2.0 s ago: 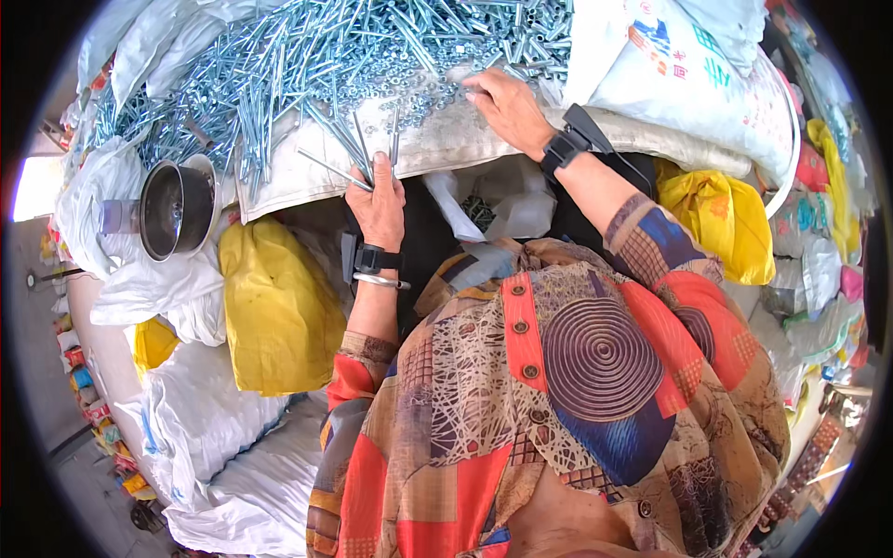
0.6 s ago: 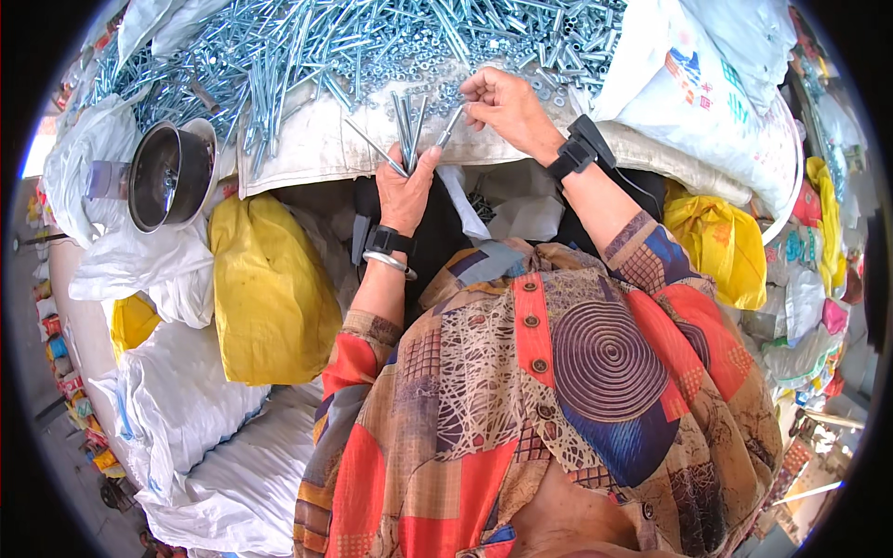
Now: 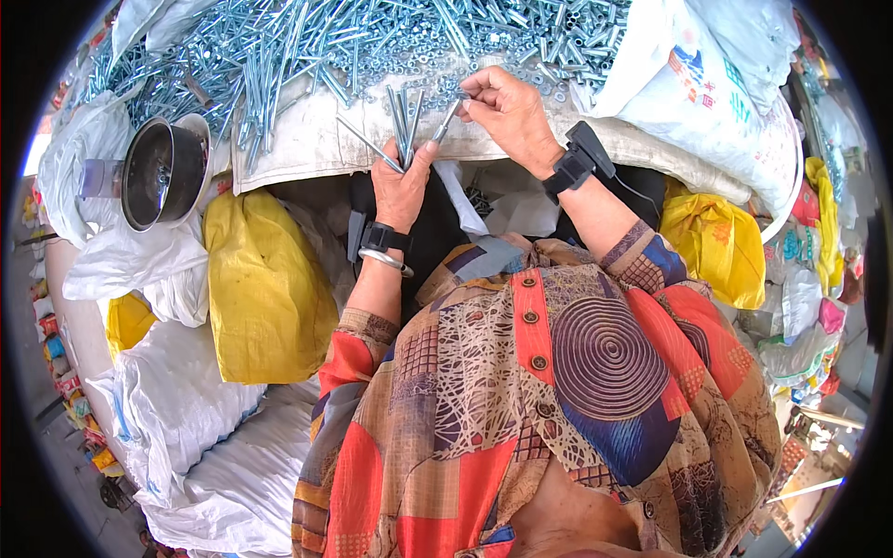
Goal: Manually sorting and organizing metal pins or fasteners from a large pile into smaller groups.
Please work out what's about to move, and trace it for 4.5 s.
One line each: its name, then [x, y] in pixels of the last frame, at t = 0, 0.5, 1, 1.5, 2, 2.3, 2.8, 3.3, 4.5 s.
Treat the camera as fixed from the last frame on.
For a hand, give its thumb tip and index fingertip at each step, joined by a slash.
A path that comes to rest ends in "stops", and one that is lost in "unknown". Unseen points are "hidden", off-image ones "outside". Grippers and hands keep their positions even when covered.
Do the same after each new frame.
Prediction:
bunch of long steel bolts: [399, 130] [400, 129] [401, 128] [402, 128] [403, 132] [419, 126] [365, 77] [441, 62] [463, 64]
steel anchor bolt: [446, 123] [447, 124] [447, 125] [447, 125] [449, 132] [465, 125] [482, 101] [470, 110] hidden
right hand: [463, 105]/[465, 91] [479, 97]/[474, 90] [492, 85]/[488, 80] [492, 91]/[480, 79] [466, 116]/[455, 109] [468, 115]/[455, 119] [476, 84]/[481, 78] [456, 127]/[478, 110] [516, 82]/[491, 66]

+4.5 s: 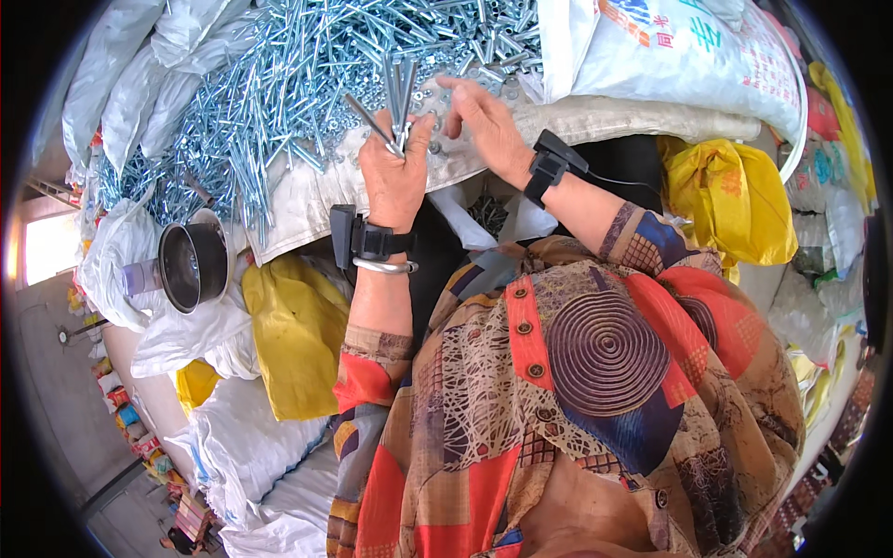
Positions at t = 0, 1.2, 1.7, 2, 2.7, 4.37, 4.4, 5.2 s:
bunch of long steel bolts: [395, 106] [410, 140] [442, 157] [448, 151] [445, 165] [392, 164] [394, 164] [399, 161]
steel anchor bolt: hidden hidden hidden hidden [479, 148] [418, 150] [420, 151] [427, 148]
short metal sleeve: hidden hidden [477, 68] [483, 93] [489, 112] [417, 164] [419, 165] [426, 160]
left hand: [428, 118]/[414, 123] [440, 157]/[440, 174] [458, 173]/[467, 188] [457, 171]/[466, 187] [469, 183]/[464, 191] [410, 177]/[412, 185] [412, 177]/[413, 185] [419, 174]/[420, 182]
right hand: [451, 102]/[432, 91] [482, 105]/[482, 92] [487, 80]/[472, 65] [487, 95]/[478, 79] [493, 113]/[487, 97] [444, 126]/[444, 115] [442, 127]/[443, 117] [442, 119]/[432, 111]

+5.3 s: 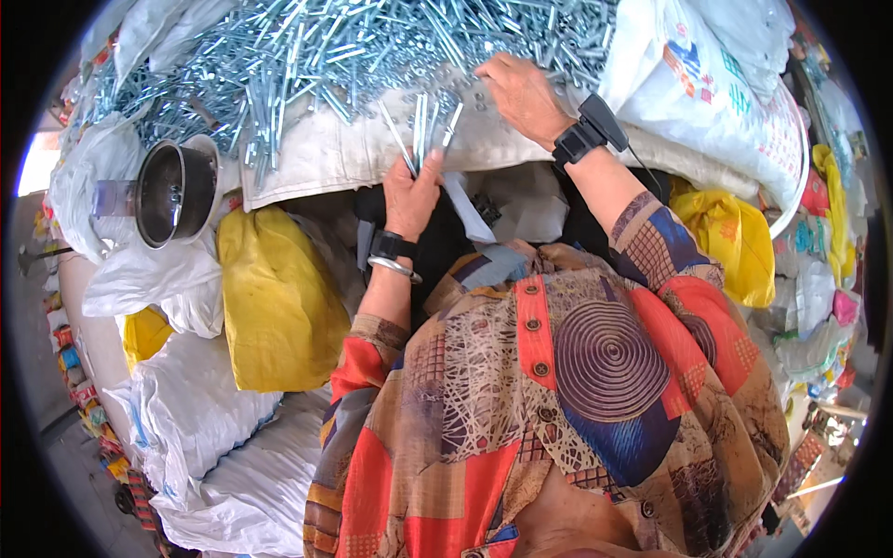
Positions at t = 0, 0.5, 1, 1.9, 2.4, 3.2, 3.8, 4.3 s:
bunch of long steel bolts: [419, 135] [440, 129] [441, 125] [438, 117] [438, 63] [456, 64] [453, 79] [454, 79]
steel anchor bolt: [452, 127] [471, 123] [472, 118] [488, 110] [498, 102] hidden hidden hidden
left hand: [442, 155]/[441, 165] [452, 153]/[450, 152] [455, 152]/[448, 148] [453, 138]/[456, 136] [472, 102]/[459, 99] [474, 99]/[443, 89] [480, 104]/[462, 95] [480, 104]/[462, 94]
right hand: [490, 89]/[483, 78] [488, 87]/[481, 79] [493, 101]/[484, 90] [490, 120]/[475, 122] [500, 95]/[493, 94] [469, 134]/[460, 113] [509, 89]/[481, 79] [507, 92]/[479, 81]

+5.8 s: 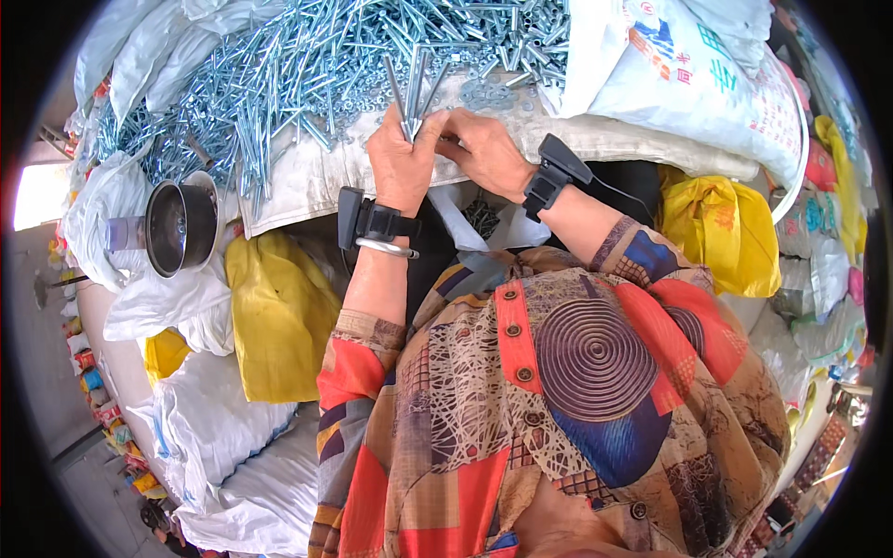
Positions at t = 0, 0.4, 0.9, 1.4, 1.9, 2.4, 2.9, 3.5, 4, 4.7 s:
bunch of long steel bolts: [410, 95] [404, 129] [409, 144] [411, 150] [382, 151] [376, 152] [380, 154] stops
steel anchor bolt: [433, 91] [432, 114] [458, 136] [466, 147] [427, 149] [421, 147] [425, 146] [434, 139] [426, 141] [427, 135]
short metal sleeve: hidden hidden [482, 107] [482, 129] [421, 159] [415, 161] [417, 161] [425, 155] stops
left hand: [445, 115]/[427, 114] [423, 141]/[425, 157] [441, 159]/[434, 174] [445, 169]/[430, 177] [406, 161]/[399, 170] [399, 164]/[400, 173] [406, 164]/[401, 171] [418, 164]/[403, 167] [416, 161]/[402, 164] [411, 159]/[400, 167]
right hand: [437, 147]/[446, 134] [488, 120]/[493, 108] [492, 101]/[484, 99] [490, 115]/[483, 121] [487, 105]/[477, 95] [474, 118]/[467, 113] [457, 121]/[457, 114] [452, 122]/[448, 114] [445, 126]/[438, 116] [442, 100]/[437, 93]

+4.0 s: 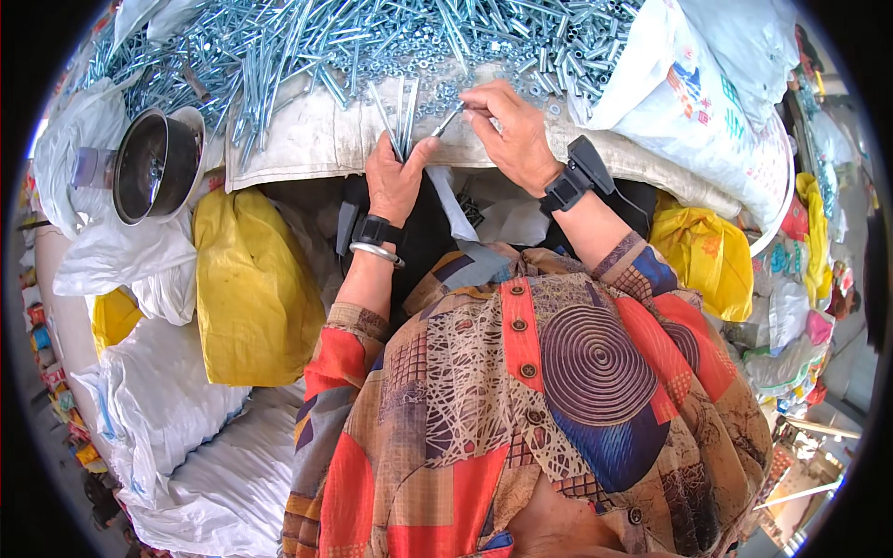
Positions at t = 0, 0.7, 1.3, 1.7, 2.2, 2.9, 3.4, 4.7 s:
bunch of long steel bolts: [400, 119] [398, 118] [405, 129] [414, 133] [373, 91] [444, 52] [450, 52] [432, 59]
steel anchor bolt: [448, 120] [448, 114] [452, 129] [462, 136] [474, 100] [461, 103] hidden hidden
short metal sleeve: [438, 131] [437, 129] [440, 141] [446, 148] hidden hidden hidden hidden
left hand: [431, 138]/[412, 139] [427, 135]/[411, 142] [437, 147]/[407, 151] [442, 154]/[413, 155] [408, 106]/[408, 117] [470, 80]/[444, 80] [477, 79]/[447, 77] [457, 81]/[430, 79]
right hand: [476, 109]/[471, 97] [473, 83]/[468, 75] [477, 109]/[472, 105] [488, 120]/[478, 123] [482, 87]/[477, 90] [442, 113]/[454, 93] [487, 81]/[475, 60] [474, 83]/[449, 62]

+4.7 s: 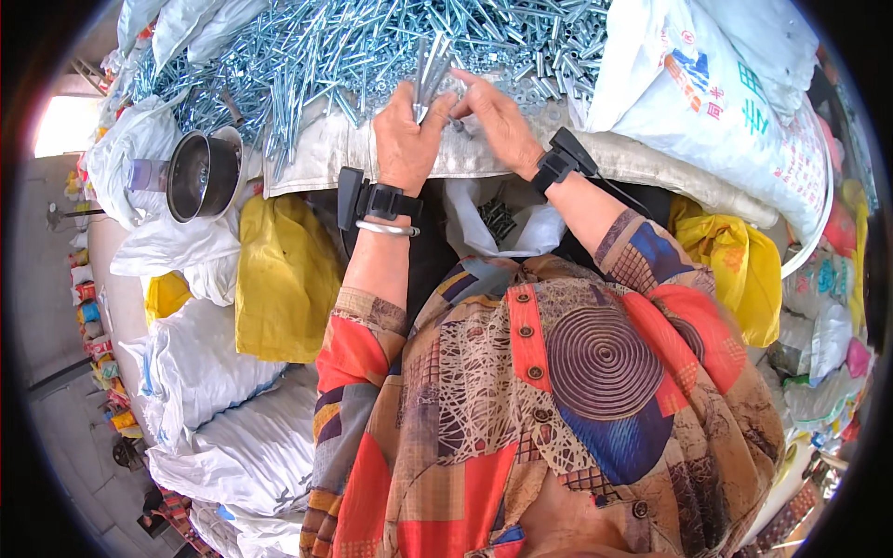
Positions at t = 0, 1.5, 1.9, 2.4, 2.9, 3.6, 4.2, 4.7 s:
bunch of long steel bolts: [428, 77] [445, 128] [439, 142] [405, 148] [410, 144] [419, 139] stops
steel anchor bolt: hidden [462, 122] [484, 141] [445, 149] [449, 144] [457, 133] [459, 138] [450, 134]
short metal sleeve: hidden [517, 66] [503, 121] [439, 162] [441, 157] [450, 147] stops
left hand: [452, 95]/[430, 95] [456, 153]/[441, 174] [469, 165]/[446, 183] [424, 162]/[420, 180] [429, 161]/[420, 176] [444, 160]/[425, 172] stops
right hand: [469, 95]/[451, 76] [518, 74]/[519, 68] [510, 107]/[506, 114] [500, 101]/[492, 97] [495, 104]/[496, 97] [479, 114]/[475, 105] [476, 120]/[473, 108] [477, 119]/[467, 110]

